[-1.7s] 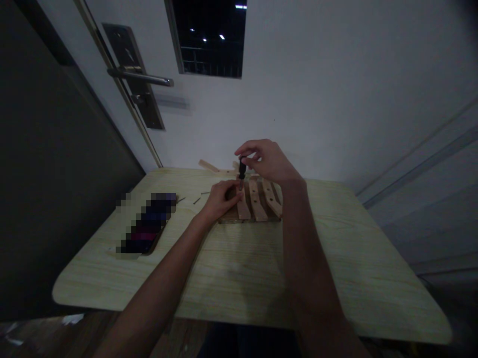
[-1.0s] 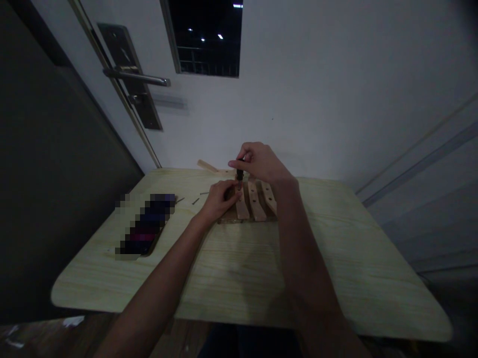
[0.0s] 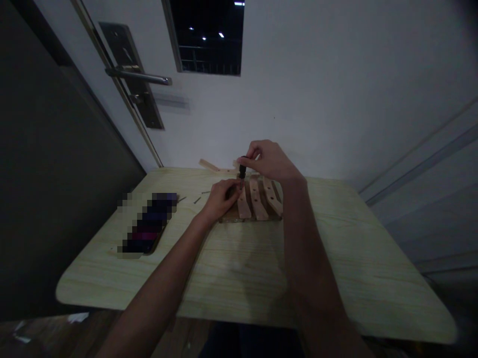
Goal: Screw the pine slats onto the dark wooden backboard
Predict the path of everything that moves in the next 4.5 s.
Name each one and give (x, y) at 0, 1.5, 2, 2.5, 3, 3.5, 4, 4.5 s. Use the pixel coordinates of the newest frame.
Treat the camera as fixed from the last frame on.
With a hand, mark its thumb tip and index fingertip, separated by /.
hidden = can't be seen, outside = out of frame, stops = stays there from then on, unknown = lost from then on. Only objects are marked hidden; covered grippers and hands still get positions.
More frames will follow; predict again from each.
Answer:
right hand: (239, 161)/(247, 163) (239, 163)/(242, 159) (246, 160)/(236, 157) (236, 163)/(244, 162) (246, 164)/(234, 160) (239, 163)/(239, 160) (242, 164)/(237, 160) (242, 161)/(233, 160)

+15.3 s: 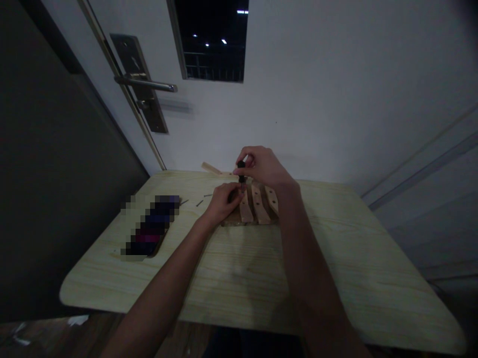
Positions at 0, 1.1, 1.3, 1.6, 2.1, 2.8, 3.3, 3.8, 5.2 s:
right hand: (235, 173)/(239, 167) (238, 173)/(243, 169) (240, 172)/(238, 167) (249, 169)/(235, 163) (238, 170)/(247, 168) (239, 169)/(250, 167) (240, 169)/(250, 167) (240, 170)/(251, 167) (239, 164)/(245, 162)

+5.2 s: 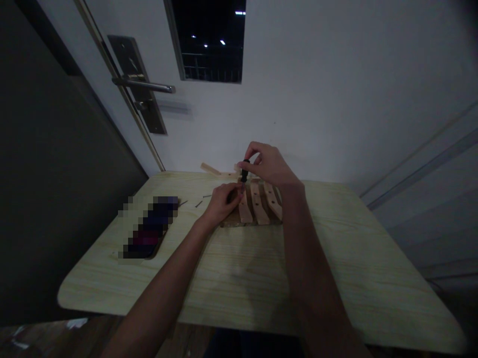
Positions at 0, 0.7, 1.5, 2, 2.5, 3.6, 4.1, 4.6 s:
right hand: (238, 164)/(244, 163) (234, 168)/(244, 166) (239, 166)/(244, 166) (244, 163)/(235, 165) (242, 167)/(240, 164) (244, 162)/(234, 163) stops

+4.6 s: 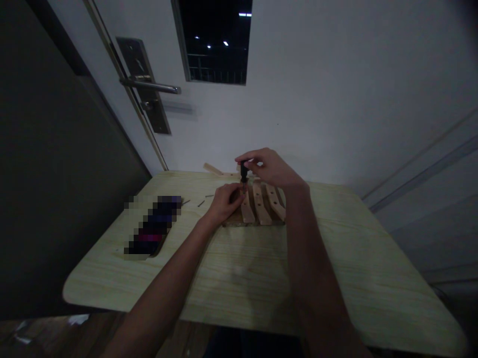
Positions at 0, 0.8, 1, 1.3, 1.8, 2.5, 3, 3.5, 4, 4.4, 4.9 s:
right hand: (244, 164)/(235, 162) (243, 167)/(239, 165) (248, 166)/(237, 166) (246, 165)/(237, 163) (240, 169)/(245, 165) (242, 166)/(249, 164) (246, 166)/(241, 165) (242, 168)/(246, 167) (245, 165)/(244, 165) (245, 167)/(245, 161) (239, 168)/(250, 165)

